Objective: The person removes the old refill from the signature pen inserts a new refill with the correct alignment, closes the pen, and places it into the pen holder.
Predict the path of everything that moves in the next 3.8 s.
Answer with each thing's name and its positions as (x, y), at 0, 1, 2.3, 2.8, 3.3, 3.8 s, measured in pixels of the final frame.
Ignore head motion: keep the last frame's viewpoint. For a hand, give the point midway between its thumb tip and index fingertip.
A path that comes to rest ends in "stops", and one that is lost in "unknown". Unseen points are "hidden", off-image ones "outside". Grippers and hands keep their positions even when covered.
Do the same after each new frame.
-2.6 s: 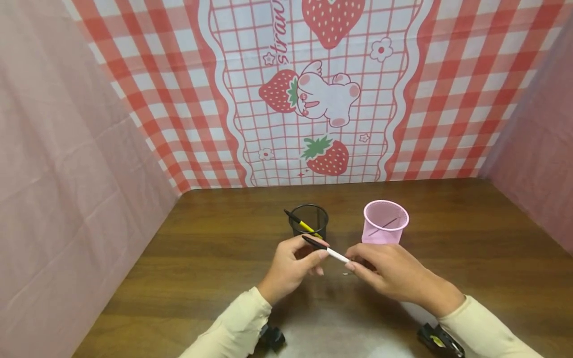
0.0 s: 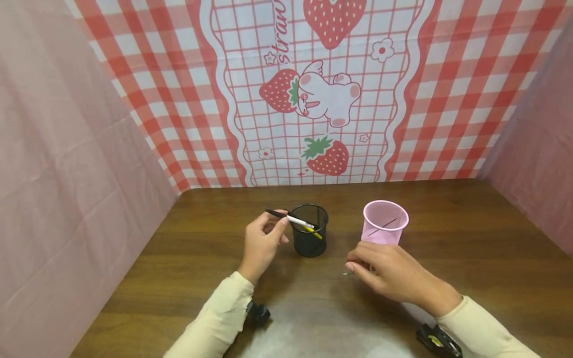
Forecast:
black and white pen: (293, 220) (300, 231) stops
right hand: (352, 266) (352, 268) (351, 271) (353, 270) (360, 258) (381, 235)

